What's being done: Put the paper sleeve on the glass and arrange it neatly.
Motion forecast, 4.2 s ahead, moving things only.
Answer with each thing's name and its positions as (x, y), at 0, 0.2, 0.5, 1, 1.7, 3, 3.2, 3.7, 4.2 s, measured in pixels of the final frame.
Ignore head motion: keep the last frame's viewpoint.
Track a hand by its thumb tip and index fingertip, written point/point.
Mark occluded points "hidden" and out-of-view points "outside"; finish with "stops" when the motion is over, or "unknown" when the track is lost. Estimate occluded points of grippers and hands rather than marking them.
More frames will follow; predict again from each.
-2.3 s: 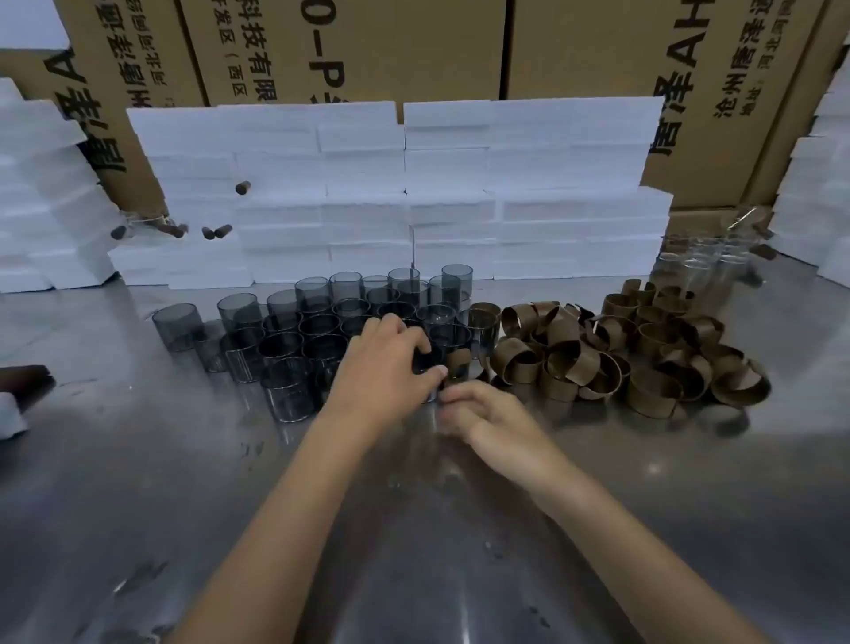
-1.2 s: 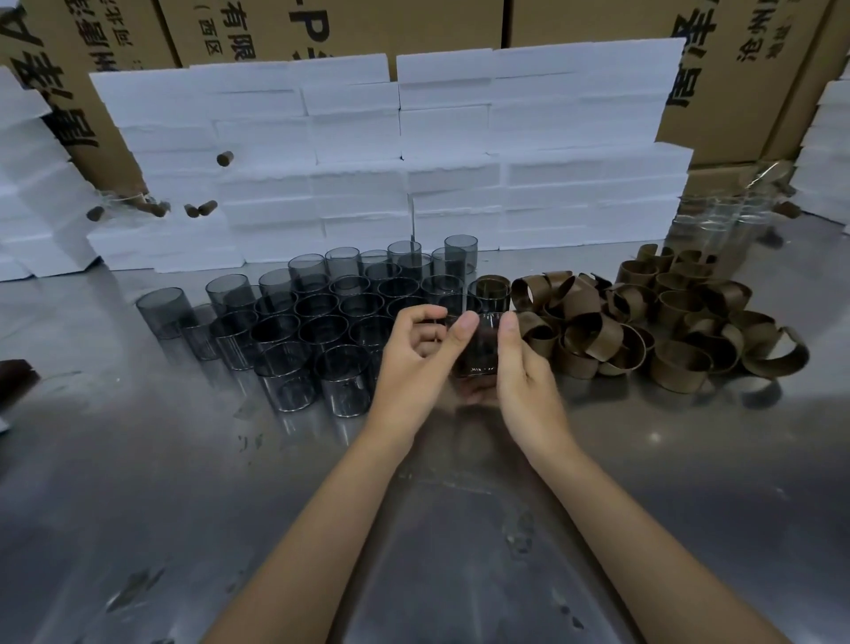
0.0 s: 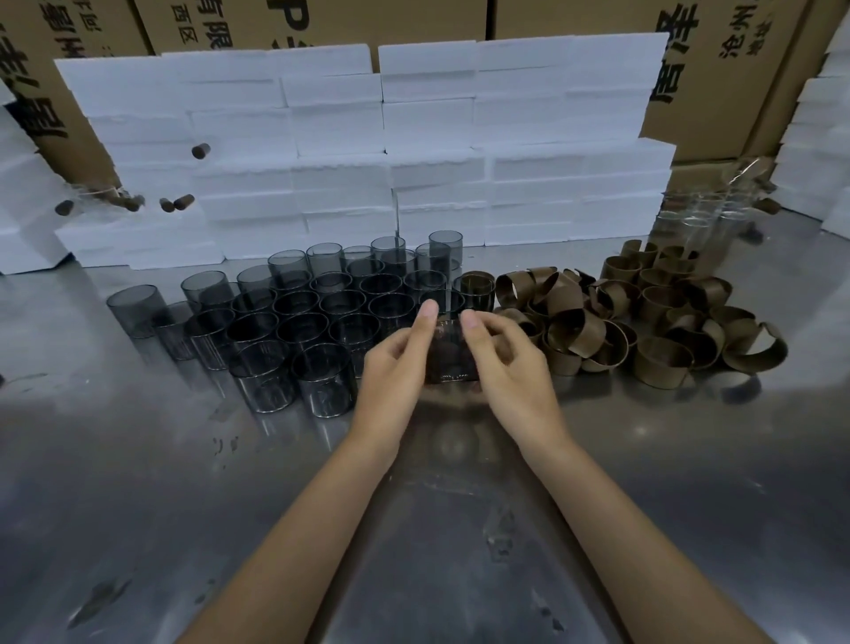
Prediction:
smoky grey glass: (450, 349) (457, 356) (460, 352) (461, 332) (443, 346) (407, 306) (394, 311) (399, 312) (441, 334)
brown paper sleeve: (445, 351) (445, 351) (445, 351) (445, 351) (445, 351) (445, 351) (445, 351) (445, 354) (480, 342)
left hand: (435, 304)/(458, 334) (455, 299)/(480, 324) (446, 306)/(475, 337) (421, 318)/(442, 297) (442, 308)/(432, 313) (394, 281)/(405, 284) (400, 295)/(403, 301) (406, 310)/(401, 279) (470, 320)/(444, 297)
right hand: (467, 315)/(460, 318) (457, 320)/(438, 318) (495, 307)/(441, 335) (492, 308)/(451, 330) (480, 320)/(441, 323) (457, 366)/(470, 307) (448, 366)/(458, 309) (472, 341)/(469, 353) (476, 330)/(475, 319)

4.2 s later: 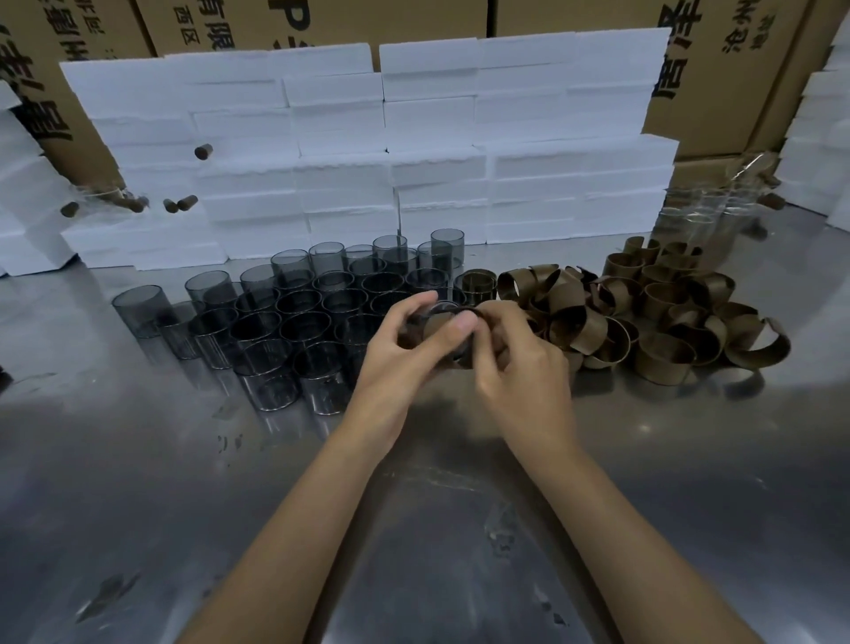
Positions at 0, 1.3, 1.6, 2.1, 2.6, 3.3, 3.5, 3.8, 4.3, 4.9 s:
smoky grey glass: (442, 332) (486, 382) (488, 384) (510, 360) (446, 332) (165, 357) (169, 380) (164, 387) stops
brown paper sleeve: (481, 339) (486, 398) (488, 381) (510, 355) (447, 337) (164, 372) (169, 394) (165, 403) stops
smoky grey glass: (267, 376) (267, 376) (267, 376) (267, 376) (267, 376) (267, 376) (267, 376) (266, 375) (246, 327) (484, 334)
left hand: (471, 318)/(445, 294) (467, 326)/(490, 339) (464, 320)/(495, 340) (526, 354)/(500, 334) (416, 297)/(451, 311) (214, 344)/(139, 340) (206, 374)/(133, 359) (270, 352)/(265, 356) (278, 319)/(215, 312) (484, 316)/(496, 325)
right hand: (477, 328)/(476, 317) (490, 325)/(468, 335) (481, 323)/(468, 333) (538, 292)/(514, 337) (432, 355)/(451, 298) (429, 355)/(452, 329) (431, 354)/(451, 330) (434, 350)/(450, 332) (440, 344)/(450, 333) (519, 292)/(459, 322)

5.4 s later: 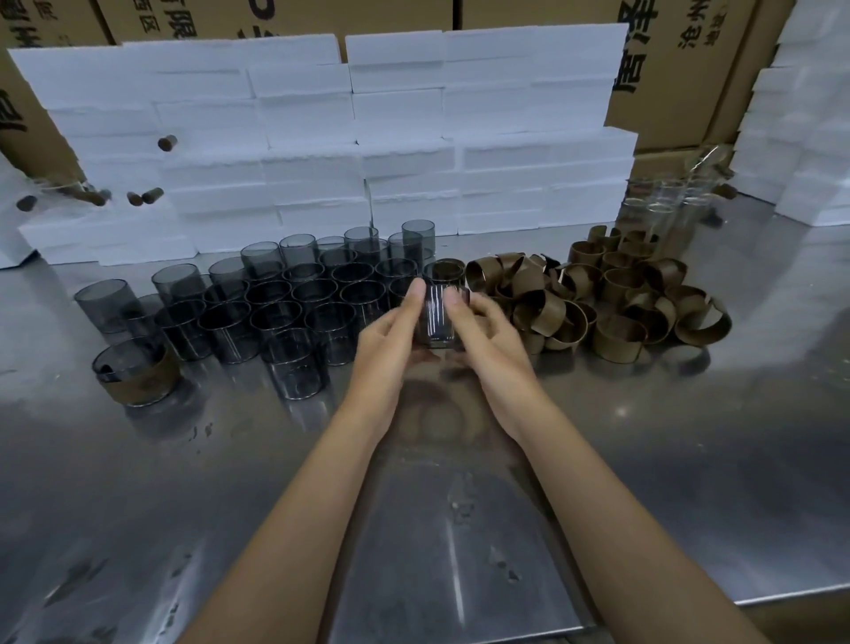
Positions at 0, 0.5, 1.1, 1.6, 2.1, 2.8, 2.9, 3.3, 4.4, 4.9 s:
smoky grey glass: (442, 316) (446, 329) (454, 328) (436, 320) (428, 329) (446, 328) (449, 323) (427, 332) (420, 333) (418, 333)
brown paper sleeve: (484, 314) (484, 314) (484, 314) (484, 314) (484, 314) (484, 314) (484, 314) (484, 314) (476, 311) (475, 296)
left hand: (426, 280)/(450, 306) (425, 304)/(430, 307) (434, 287)/(437, 283) (406, 296)/(418, 293) (416, 285)/(441, 296) (435, 302)/(439, 274) (451, 319)/(448, 275) (424, 301)/(429, 303) (420, 306)/(419, 309) (418, 304)/(419, 306)
right hand: (440, 290)/(442, 298) (476, 292)/(433, 316) (434, 290)/(421, 302) (466, 295)/(426, 314) (416, 305)/(408, 306) (474, 291)/(430, 306) (476, 289)/(428, 305) (451, 301)/(407, 319) (455, 311)/(475, 292) (462, 309)/(476, 260)

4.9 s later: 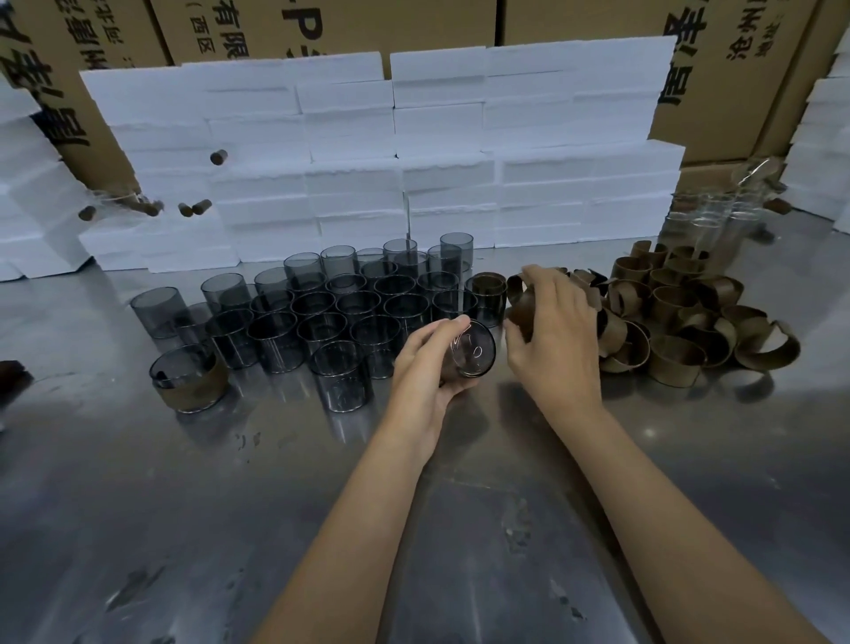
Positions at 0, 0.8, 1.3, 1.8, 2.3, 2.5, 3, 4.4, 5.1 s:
smoky grey glass: (466, 349) (464, 348) (483, 350) (491, 347) (474, 353) (481, 371) (496, 393) (453, 322) (391, 303)
brown paper sleeve: (523, 312) (478, 320) (498, 348) (494, 351) (474, 357) (481, 376) (496, 382) (453, 322) (390, 319)
left hand: (467, 320)/(466, 321) (472, 313)/(475, 316) (510, 355)/(498, 324) (501, 369)/(497, 334) (441, 317)/(472, 336) (452, 329)/(474, 337) (486, 329)/(500, 345) (430, 300)/(467, 302) (439, 299)/(374, 274)
right hand: (509, 325)/(524, 275) (450, 337)/(489, 320) (492, 291)/(460, 325) (512, 286)/(468, 332) (490, 310)/(478, 320) (488, 323)/(483, 328) (483, 328)/(478, 340) (481, 318)/(457, 309) (504, 308)/(477, 316)

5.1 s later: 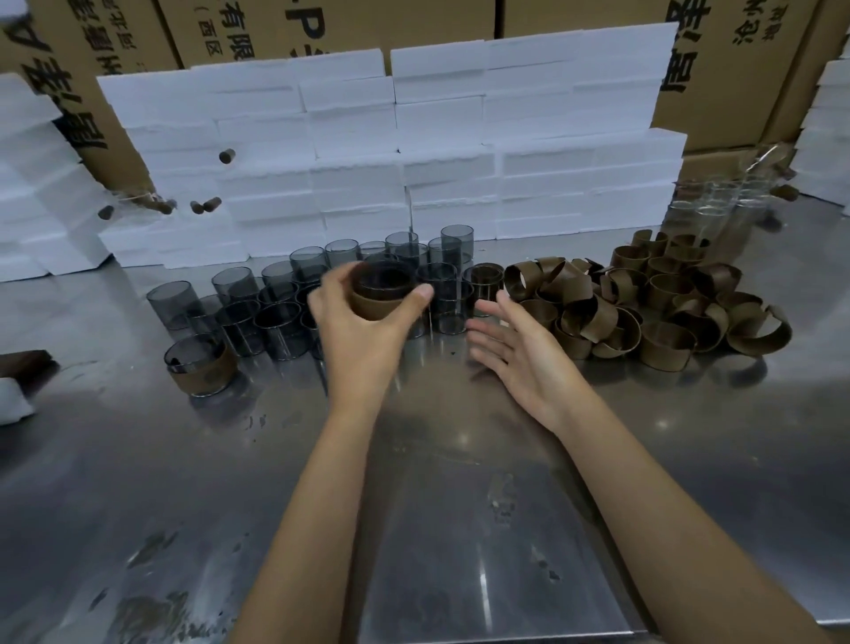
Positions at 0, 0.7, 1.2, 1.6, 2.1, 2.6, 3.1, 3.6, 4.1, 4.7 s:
smoky grey glass: (382, 289) (252, 359) (251, 369) stops
brown paper sleeve: (381, 304) (254, 374) (253, 382) stops
smoky grey glass: (340, 361) (340, 361) (359, 336) (502, 303) (493, 307) (487, 319) (480, 316) (490, 299) (473, 304) (492, 323)
left hand: (430, 286)/(369, 263) (284, 348)/(235, 324) (387, 343)/(347, 331) (513, 266)/(514, 284) (464, 277)/(474, 285) (478, 269)/(512, 287) (448, 278)/(465, 301) (495, 308)/(475, 274) (436, 293)/(457, 291) (474, 285)/(484, 303)
right hand: (496, 296)/(471, 304) (503, 300)/(475, 313) (498, 299)/(476, 313) (523, 258)/(471, 292) (529, 283)/(490, 313) (474, 287)/(464, 293) (515, 290)/(488, 306) (521, 289)/(490, 293) (493, 285)/(470, 290) (492, 286)/(510, 320)

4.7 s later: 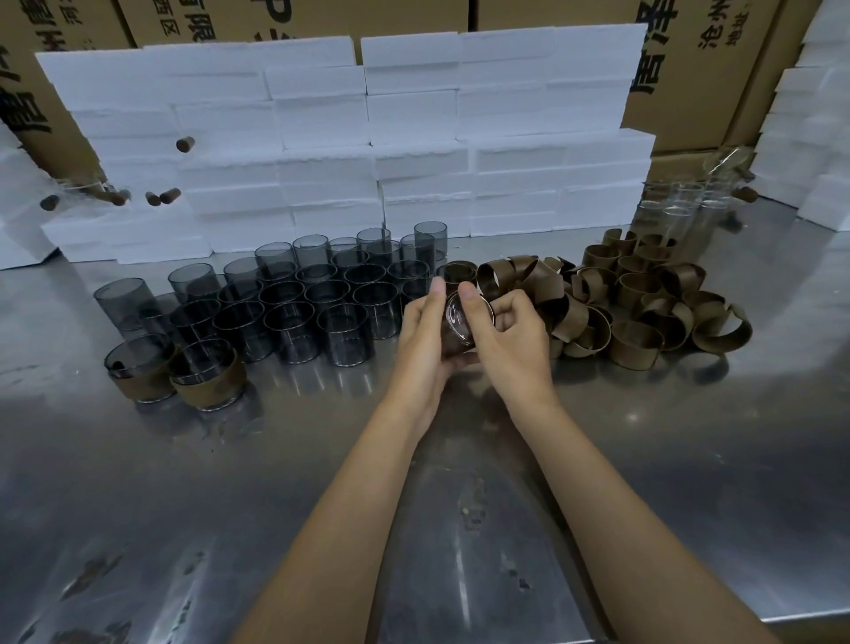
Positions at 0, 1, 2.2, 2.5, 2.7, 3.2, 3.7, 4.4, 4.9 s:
smoky grey glass: (464, 323) (423, 321) (440, 319) (461, 327) (463, 328) (473, 326) (450, 362) (465, 377) (482, 358)
brown paper sleeve: hidden (487, 303) (460, 316) (471, 327) (464, 337) (465, 342) (450, 354) (464, 366) (481, 347)
left hand: (445, 285)/(456, 302) (426, 301)/(423, 298) (465, 303)/(446, 291) (482, 312)/(475, 302) (486, 315)/(477, 303) (472, 311)/(480, 296) (427, 300)/(436, 323) (451, 306)/(469, 324) (458, 285)/(476, 322)
right hand: (463, 286)/(482, 320) (474, 315)/(495, 319) (524, 266)/(490, 292) (472, 272)/(440, 298) (485, 270)/(448, 303) (488, 276)/(464, 302) (466, 292)/(457, 317) (453, 308)/(441, 326) (492, 285)/(493, 322)

